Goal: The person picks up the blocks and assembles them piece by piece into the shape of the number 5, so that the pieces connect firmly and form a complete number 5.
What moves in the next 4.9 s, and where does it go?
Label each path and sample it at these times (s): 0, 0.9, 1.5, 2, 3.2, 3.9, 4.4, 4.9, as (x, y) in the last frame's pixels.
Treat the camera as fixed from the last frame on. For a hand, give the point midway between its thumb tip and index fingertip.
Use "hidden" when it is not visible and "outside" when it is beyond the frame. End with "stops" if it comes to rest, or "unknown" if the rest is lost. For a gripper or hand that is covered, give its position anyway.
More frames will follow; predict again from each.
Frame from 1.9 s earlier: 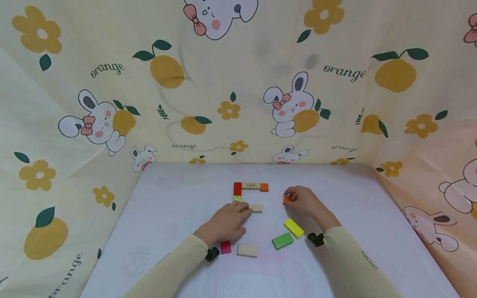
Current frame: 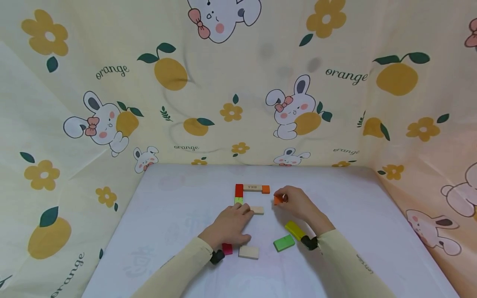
small orange square block: (278, 200) (273, 205) (268, 208) stops
right hand: (280, 201) (274, 205) (270, 209) (269, 210) (269, 211) (271, 206) (290, 211) (296, 227)

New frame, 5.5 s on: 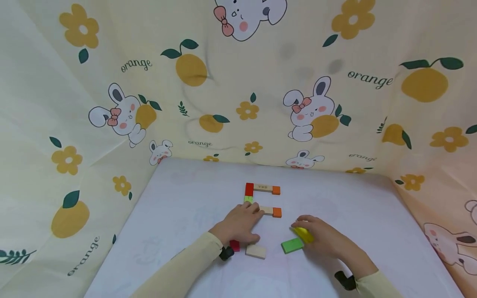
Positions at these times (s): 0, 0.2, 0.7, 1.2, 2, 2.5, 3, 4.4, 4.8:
yellow rectangular block: (303, 234) (303, 234) (303, 234) (305, 235) (305, 234) (305, 234) (303, 230) (280, 222) (279, 223)
right hand: (301, 238) (302, 238) (302, 238) (304, 237) (305, 237) (304, 237) (304, 230) (279, 223) (278, 225)

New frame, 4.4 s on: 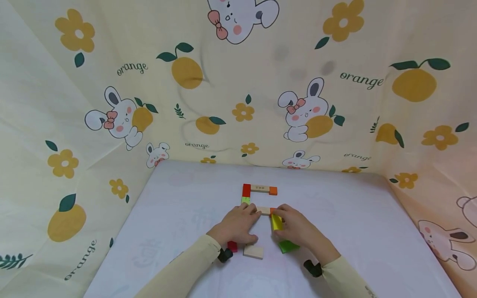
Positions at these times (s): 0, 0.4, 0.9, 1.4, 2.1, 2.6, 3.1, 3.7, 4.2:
right hand: (276, 223) (275, 225) (274, 226) (275, 225) (274, 225) (275, 222) (274, 214) stops

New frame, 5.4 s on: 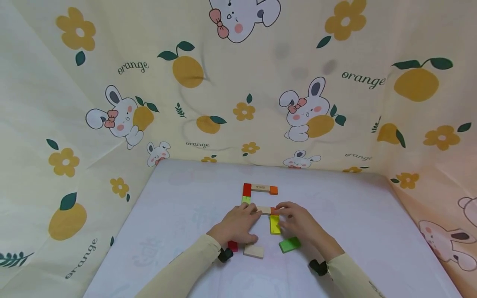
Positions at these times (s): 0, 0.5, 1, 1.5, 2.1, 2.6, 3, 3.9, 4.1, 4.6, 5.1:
green rectangular block: (290, 244) (290, 244) (290, 244) (290, 244) (290, 244) (293, 243) (290, 245) (277, 242) (276, 242) stops
left hand: (264, 225) (264, 224) (265, 223) (273, 223) (292, 248) (294, 246) (292, 249) (279, 246) stops

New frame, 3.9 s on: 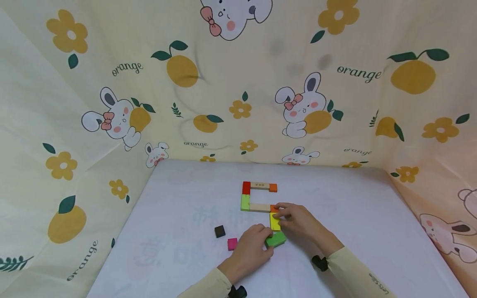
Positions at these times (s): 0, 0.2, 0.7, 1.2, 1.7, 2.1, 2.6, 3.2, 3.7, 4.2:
left hand: (279, 243) (278, 243) (276, 243) (276, 243) (274, 242) (274, 242) (271, 239) (259, 251) stops
right hand: (280, 221) (280, 221) (281, 220) (280, 221) (280, 220) (283, 219) (288, 226) (282, 243) stops

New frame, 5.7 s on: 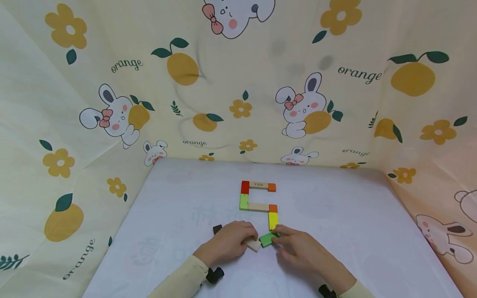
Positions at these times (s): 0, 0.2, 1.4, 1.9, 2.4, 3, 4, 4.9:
small pink square block: (231, 243) (231, 243) (231, 243) (231, 243) (231, 243) (231, 243) (240, 229) (242, 230)
left hand: (256, 241) (256, 241) (257, 241) (247, 232) (240, 241) (240, 244) (247, 231) (248, 232)
right hand: (281, 245) (281, 245) (278, 244) (276, 242) (267, 251) stops

